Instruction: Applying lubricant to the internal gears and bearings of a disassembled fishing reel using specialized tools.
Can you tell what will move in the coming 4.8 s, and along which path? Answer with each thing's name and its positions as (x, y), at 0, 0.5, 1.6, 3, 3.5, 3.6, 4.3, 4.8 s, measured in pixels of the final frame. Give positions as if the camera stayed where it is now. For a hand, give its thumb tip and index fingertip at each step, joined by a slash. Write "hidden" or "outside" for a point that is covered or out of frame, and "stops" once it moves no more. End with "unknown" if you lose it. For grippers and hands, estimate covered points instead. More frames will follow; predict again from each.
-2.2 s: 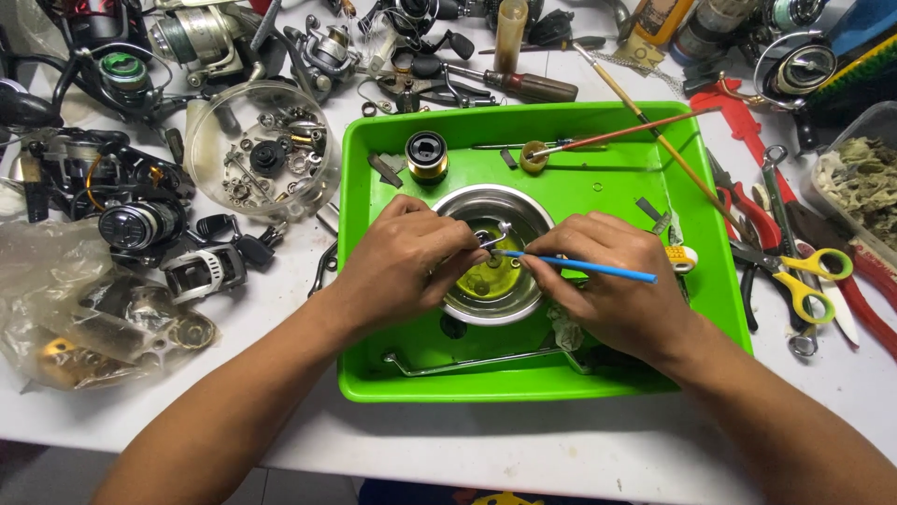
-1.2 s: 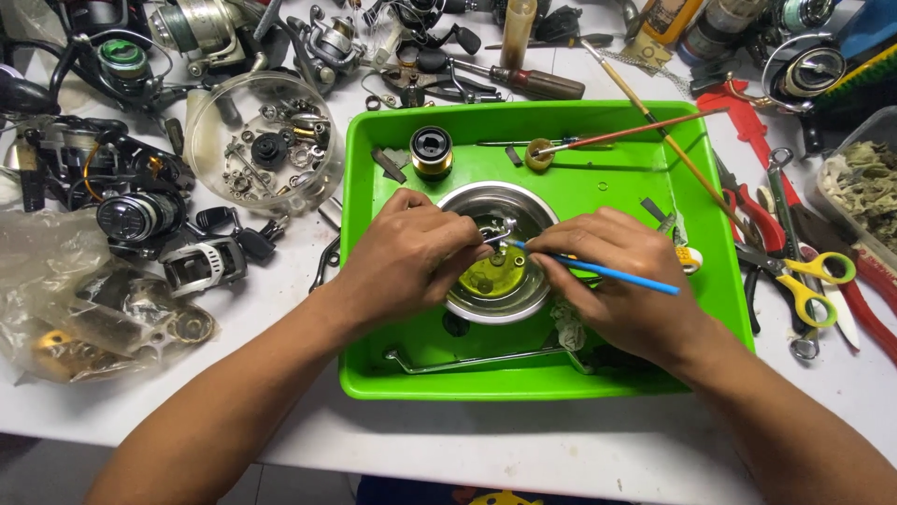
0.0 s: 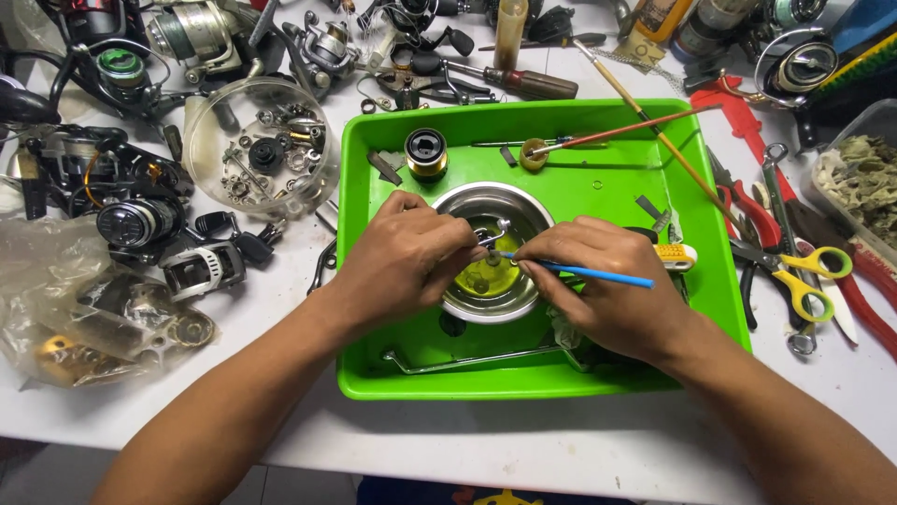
blue paintbrush: (575, 269) (573, 274) (570, 264) (651, 257) (595, 271) (594, 271) (562, 333) (587, 281)
metal reel bail wire with black arm: (485, 240) (485, 240) (486, 239) (469, 249) (476, 258) stops
right hand: (521, 268)/(519, 261) (518, 271)/(512, 263) (518, 264)/(515, 257) (565, 258)/(560, 255) (527, 280)/(522, 269) (528, 284)/(525, 275) (500, 312)/(502, 295) (524, 282)/(517, 271)

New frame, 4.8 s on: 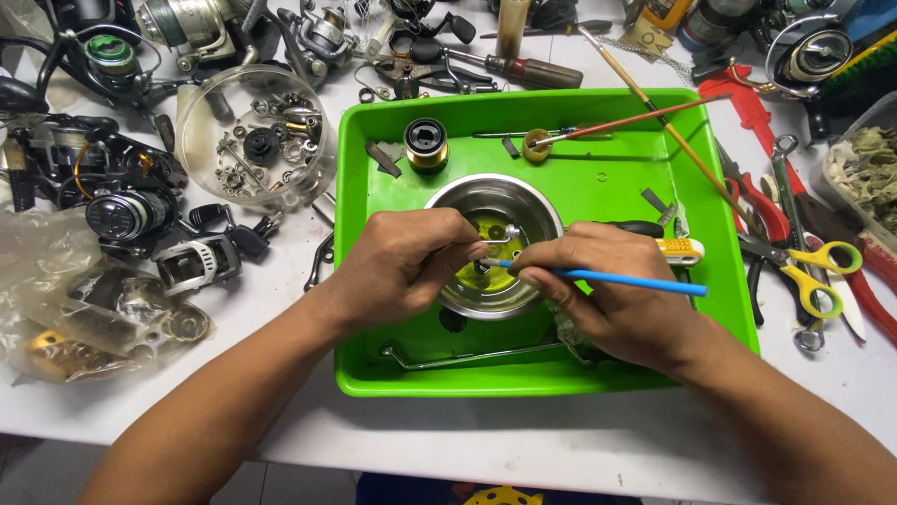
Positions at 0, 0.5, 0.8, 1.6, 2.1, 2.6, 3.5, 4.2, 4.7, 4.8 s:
blue paintbrush: (593, 276) (587, 279) (587, 275) (597, 267) (596, 268) (605, 251) (602, 254) (596, 256) (609, 253) (611, 261)
right hand: (527, 278)/(520, 266) (523, 279)/(511, 267) (523, 273)/(519, 262) (532, 265)/(526, 259) (531, 268)/(526, 262) (540, 258)/(536, 259) (536, 261)/(533, 261) (536, 257)/(536, 254) (540, 261)/(537, 261) (538, 266)/(531, 263)

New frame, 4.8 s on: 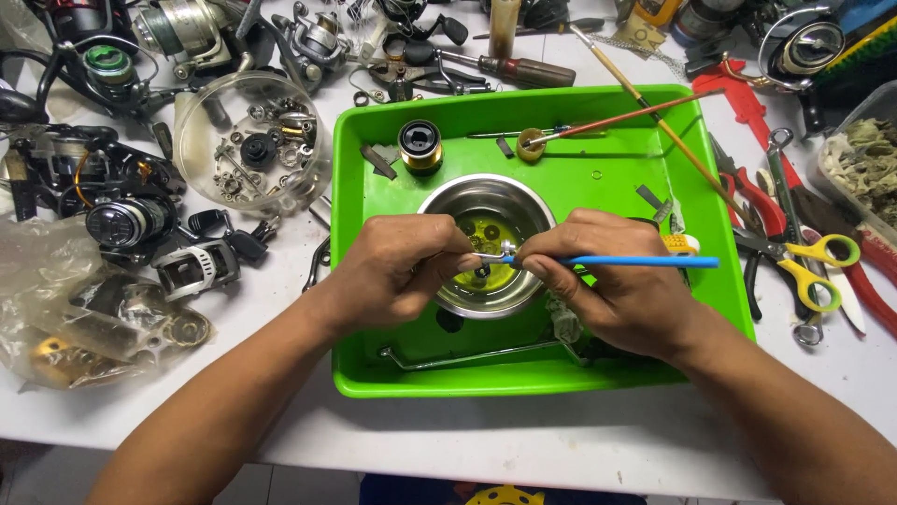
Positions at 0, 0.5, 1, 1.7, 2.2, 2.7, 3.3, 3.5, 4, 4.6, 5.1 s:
blue paintbrush: (603, 260) (594, 254) (595, 259) (596, 230) (583, 244) (583, 235) (585, 236) (591, 230) (582, 234) stops
metal reel bail wire with black arm: (481, 258) (480, 259) (479, 256) (487, 255) (490, 251) (488, 248) (487, 250) (487, 249) (484, 244) stops
left hand: (470, 260)/(463, 266) (472, 263)/(464, 267) (472, 261)/(461, 265) (468, 266)/(461, 270) (466, 264)/(469, 266) (474, 253)/(474, 250) stops
right hand: (530, 265)/(524, 263) (530, 262)/(529, 262) (530, 261)/(527, 261) (538, 245)/(532, 236) (528, 256)/(526, 243) (532, 249)/(529, 243) stops

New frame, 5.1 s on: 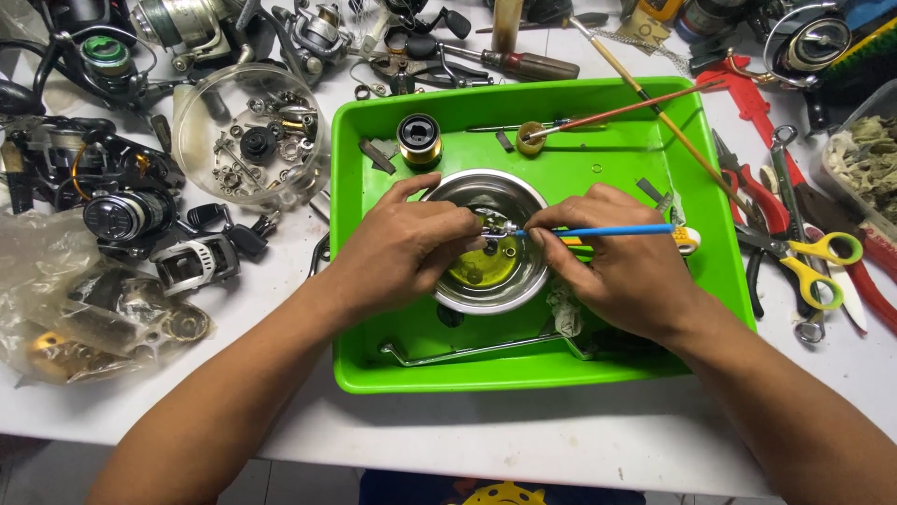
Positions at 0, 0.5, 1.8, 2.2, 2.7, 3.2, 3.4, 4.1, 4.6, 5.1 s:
blue paintbrush: (582, 231) (587, 231) (570, 261) (570, 261) (567, 269) (568, 257) (569, 256) (565, 262) (561, 282) (573, 257)
right hand: (534, 239)/(532, 231) (534, 240)/(532, 233) (515, 257)/(511, 250) (514, 260)/(511, 251) (513, 265)/(508, 256) (516, 258)/(515, 252) (516, 258)/(515, 249) (511, 265)/(510, 258) (511, 268)/(501, 262) (518, 256)/(516, 250)

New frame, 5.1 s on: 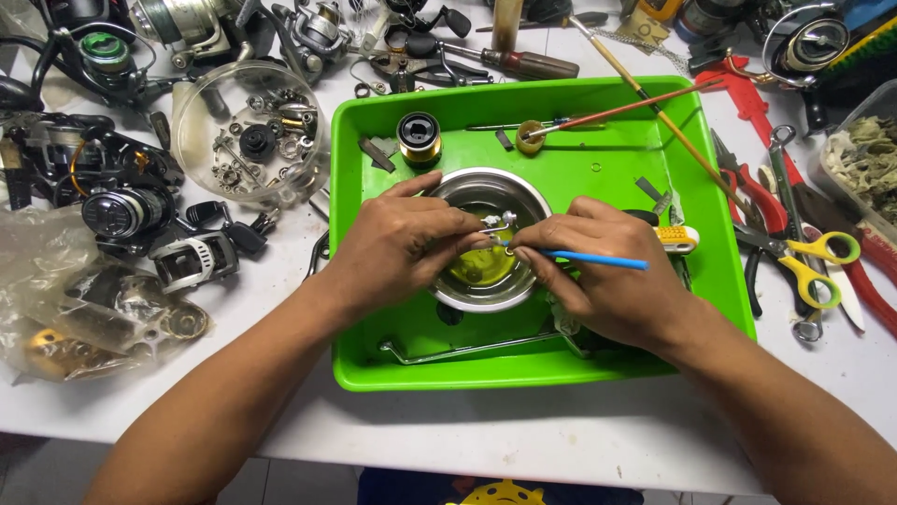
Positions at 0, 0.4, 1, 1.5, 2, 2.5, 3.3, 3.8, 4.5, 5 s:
blue paintbrush: (572, 255) (572, 252) (663, 234) (640, 263) (567, 288) (622, 239) (724, 220) (709, 269) (709, 268) (720, 209)
metal reel bail wire with black arm: (485, 231) (485, 230) (432, 210) (434, 221) (444, 246) (480, 251) (481, 242) stops
left hand: (483, 246)/(484, 231) (484, 246)/(482, 232) (429, 174)/(430, 182) (444, 186)/(436, 201) (455, 199)/(447, 203) (481, 268)/(476, 229) (464, 249)/(432, 262) (474, 254)/(439, 261) (477, 255)/(435, 264) (469, 246)/(433, 262)
right hand: (517, 255)/(516, 249) (518, 254)/(517, 245) (579, 226)/(564, 228) (565, 235)/(550, 238) (510, 258)/(507, 250) (534, 258)/(529, 254) (627, 221)/(615, 204) (579, 251)/(568, 249) (576, 253)/(568, 247) (628, 210)/(612, 205)

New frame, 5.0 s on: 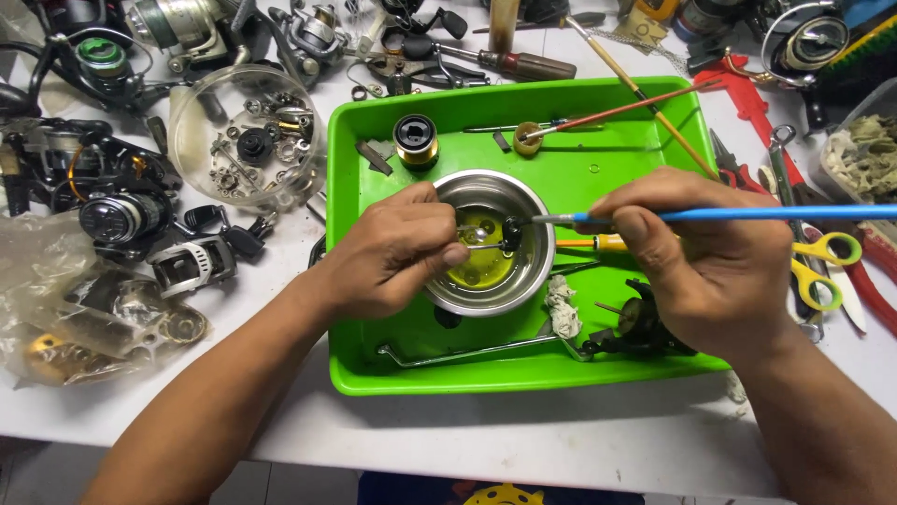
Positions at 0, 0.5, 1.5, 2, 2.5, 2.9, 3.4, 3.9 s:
blue paintbrush: (715, 213) (694, 327) (683, 336) (687, 331) (714, 265) (599, 214) (462, 202) (509, 206)
metal reel bail wire with black arm: (478, 245) (474, 247) (474, 245) (473, 247) (451, 196) (450, 229) (459, 247) (472, 238)
left hand: (464, 250)/(428, 267) (458, 255)/(422, 270) (464, 252)/(422, 269) (464, 253)/(422, 267) (425, 210)/(397, 235) (426, 229)/(391, 250) (439, 244)/(431, 273) (453, 236)/(469, 234)
right hand: (623, 213)/(608, 208) (581, 288)/(562, 277) (557, 298)/(540, 286) (568, 283)/(552, 272) (611, 223)/(593, 205) (641, 216)/(562, 168) (482, 211)/(471, 189) (617, 63)/(635, 54)

